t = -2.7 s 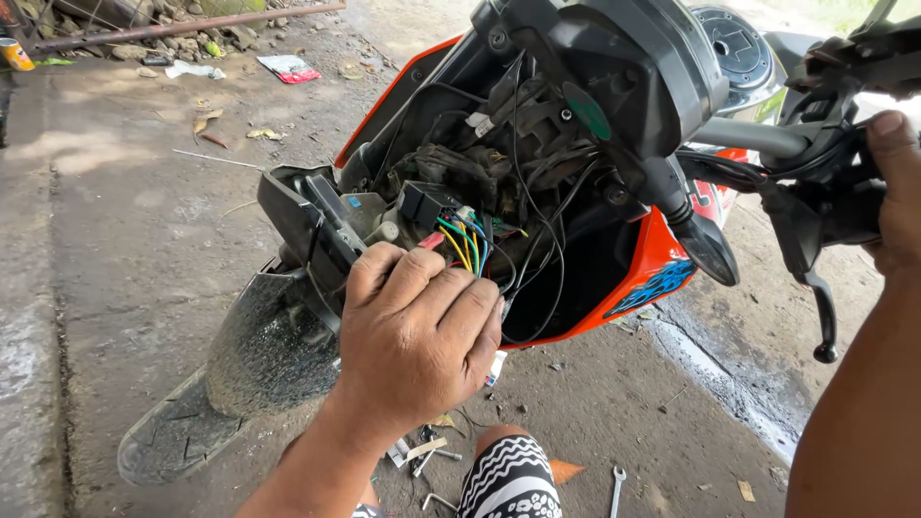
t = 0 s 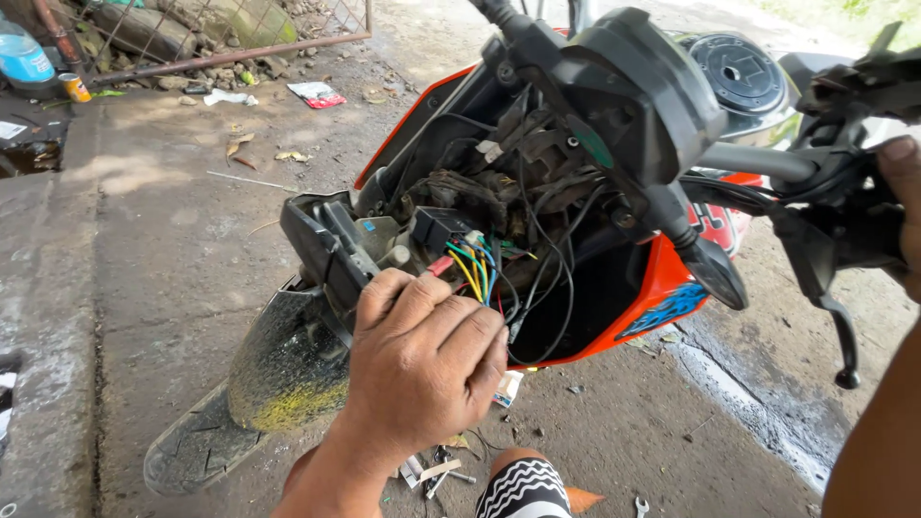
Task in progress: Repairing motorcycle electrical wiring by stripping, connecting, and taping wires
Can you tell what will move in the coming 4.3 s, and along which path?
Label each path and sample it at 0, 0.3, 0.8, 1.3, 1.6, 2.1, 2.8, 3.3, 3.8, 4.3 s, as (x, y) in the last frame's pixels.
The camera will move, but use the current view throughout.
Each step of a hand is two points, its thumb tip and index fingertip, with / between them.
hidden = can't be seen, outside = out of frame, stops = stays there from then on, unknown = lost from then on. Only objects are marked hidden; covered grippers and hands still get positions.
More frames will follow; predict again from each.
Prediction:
thin red wire: (501, 309) (517, 340) (523, 353) (524, 353) (525, 355) (522, 343) (513, 353) (509, 359) (513, 362) (518, 356)
left hand: (500, 327)/(490, 335) (504, 325)/(494, 333) (504, 324)/(497, 335) (508, 326)/(499, 336) (509, 328)/(499, 336) (504, 327)/(495, 324) (499, 334)/(497, 318) stops
right hand: (897, 141)/(856, 163) (884, 134)/(892, 158) (879, 135)/(920, 163) (886, 136)/outside (888, 135)/outside (882, 135)/(910, 189) (876, 139)/(910, 172) (878, 143)/(874, 163) (876, 146)/(868, 156) (879, 148)/(888, 167)

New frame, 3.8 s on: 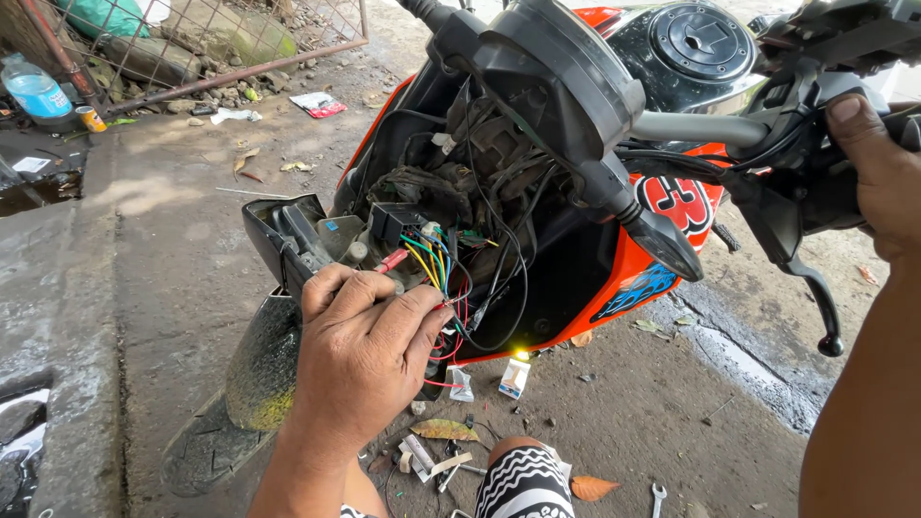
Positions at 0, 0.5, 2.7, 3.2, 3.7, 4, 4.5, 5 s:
thin red wire: (456, 338) (458, 332) (458, 327) (445, 334) (424, 329) (430, 326) (452, 330) (452, 326)
left hand: (448, 304)/(434, 299) (443, 292)/(434, 293) (458, 293)/(448, 292) (431, 299)/(425, 303) (416, 313)/(407, 318) (427, 299)/(427, 301) (433, 295)/(447, 299) (427, 264)/(431, 260)
right hand: (839, 96)/(837, 107) (843, 97)/(860, 117) unknown

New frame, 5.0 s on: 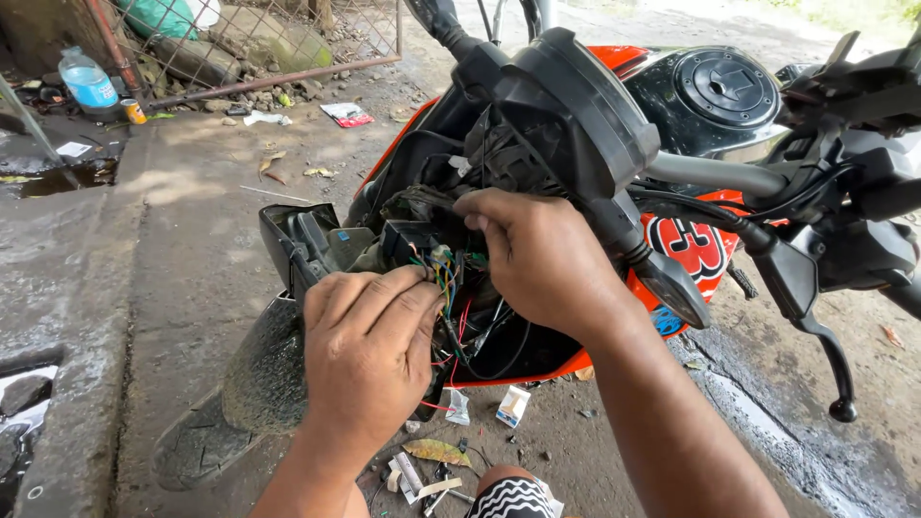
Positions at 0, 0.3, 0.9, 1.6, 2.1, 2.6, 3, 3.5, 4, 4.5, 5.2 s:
black relay with multicoloured wires: (435, 260) (422, 253) (435, 248) (461, 263) (454, 256) (442, 272) (444, 276) (443, 283) (447, 278) (451, 276) (443, 280)
thin red wire: (455, 360) (438, 361) (435, 362) (440, 373) (412, 350) (394, 352) (400, 348) (399, 356) (407, 386) (436, 385) (428, 382)
left hand: (436, 294)/(441, 291) (428, 296)/(436, 293) (430, 296)/(429, 293) (427, 287)/(429, 273) (422, 275)/(424, 268) (432, 277)/(430, 272) (432, 277)/(439, 276) (429, 283)/(434, 290) (419, 296)/(418, 306) (428, 323)/(422, 318) (429, 315)/(420, 308)
right hand: (488, 220)/(461, 209) (467, 212)/(455, 219) (465, 255)/(466, 252) (477, 318)/(443, 305) (462, 230)/(493, 218) (457, 274)/(459, 268) (453, 278)/(451, 233) (448, 293)/(443, 291) (458, 303)/(452, 305) (464, 324)/(445, 317) (456, 306)/(451, 313)

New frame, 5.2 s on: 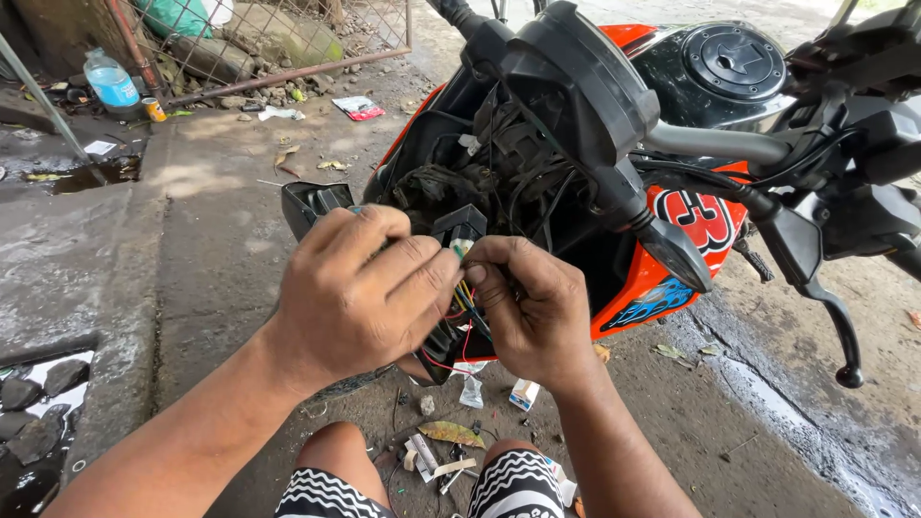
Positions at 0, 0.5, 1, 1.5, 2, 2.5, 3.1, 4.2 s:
thin red wire: (452, 331) (455, 327) (459, 324) (421, 329) (417, 323) (429, 309) (421, 311) (421, 313)
left hand: (453, 265)/(444, 262) (463, 257)/(464, 259) (461, 260)/(453, 248) (459, 261)/(456, 262) (448, 265)/(448, 266) (445, 249)/(445, 251) (445, 250)/(443, 251) (438, 233)/(439, 234)
right hand: (476, 264)/(471, 271) (488, 260)/(479, 263) (489, 258)/(477, 260) (485, 262)/(478, 273) (463, 284)/(467, 277) (457, 257)/(456, 263) (467, 274)/(470, 259) (470, 239)/(474, 239)

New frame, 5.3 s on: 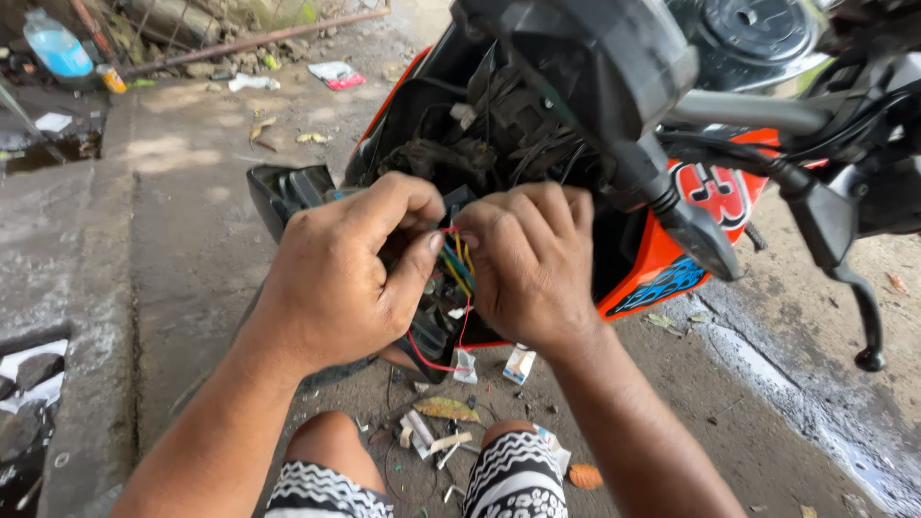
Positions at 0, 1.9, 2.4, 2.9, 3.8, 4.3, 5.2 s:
black relay with multicoloured wires: (456, 237) (502, 264) (503, 247) (510, 270) (495, 262) (495, 261) (491, 270)
thin red wire: (413, 331) (456, 352) (461, 318) (458, 359) (500, 360) (482, 367) (497, 396)
roll of black electrical tape: hidden hidden hidden (561, 445) (525, 360) (522, 356) (527, 364)
left hand: (435, 237)/(430, 220) (451, 283)/(467, 248) (448, 279)/(455, 242) (459, 278)/(459, 253) (493, 361)/(486, 343) (479, 344)/(476, 366) (502, 365)/(494, 385)

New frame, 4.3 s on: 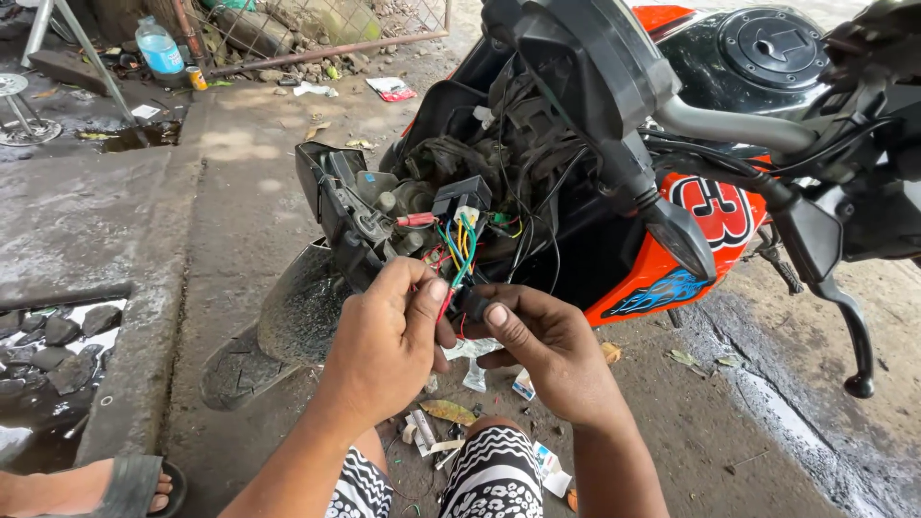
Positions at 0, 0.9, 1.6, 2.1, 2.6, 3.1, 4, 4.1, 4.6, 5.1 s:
black relay with multicoloured wires: (465, 219) (460, 223) (456, 235) (453, 234) (455, 237) (459, 219) (485, 201) (467, 212) (473, 211) (461, 213)
thin red wire: (445, 308) (452, 331) (450, 331) (449, 331) (443, 334) (434, 335) (445, 315) (438, 331) (451, 327) (430, 326)
roll of black electrical tape: (482, 307) (481, 308) (473, 327) (477, 368) (514, 388) (452, 265) (432, 257) (437, 279) (468, 283) (487, 296)
left hand: (441, 283)/(439, 305) (459, 305)/(451, 322) (438, 316)/(431, 319) (434, 316)/(426, 325) (453, 348)/(466, 312) (439, 251)/(432, 292) (431, 244)/(446, 259) (427, 239)/(444, 254) (438, 272)/(453, 244) (421, 280)/(457, 249)
right hand: (493, 313)/(470, 301) (483, 333)/(489, 340) (460, 324)/(449, 332) (464, 360)/(455, 376) (582, 335)/(492, 331) (473, 294)/(440, 261) (463, 257)/(490, 213) (454, 273)/(486, 220) (460, 277)/(451, 282) (538, 255)/(471, 269)

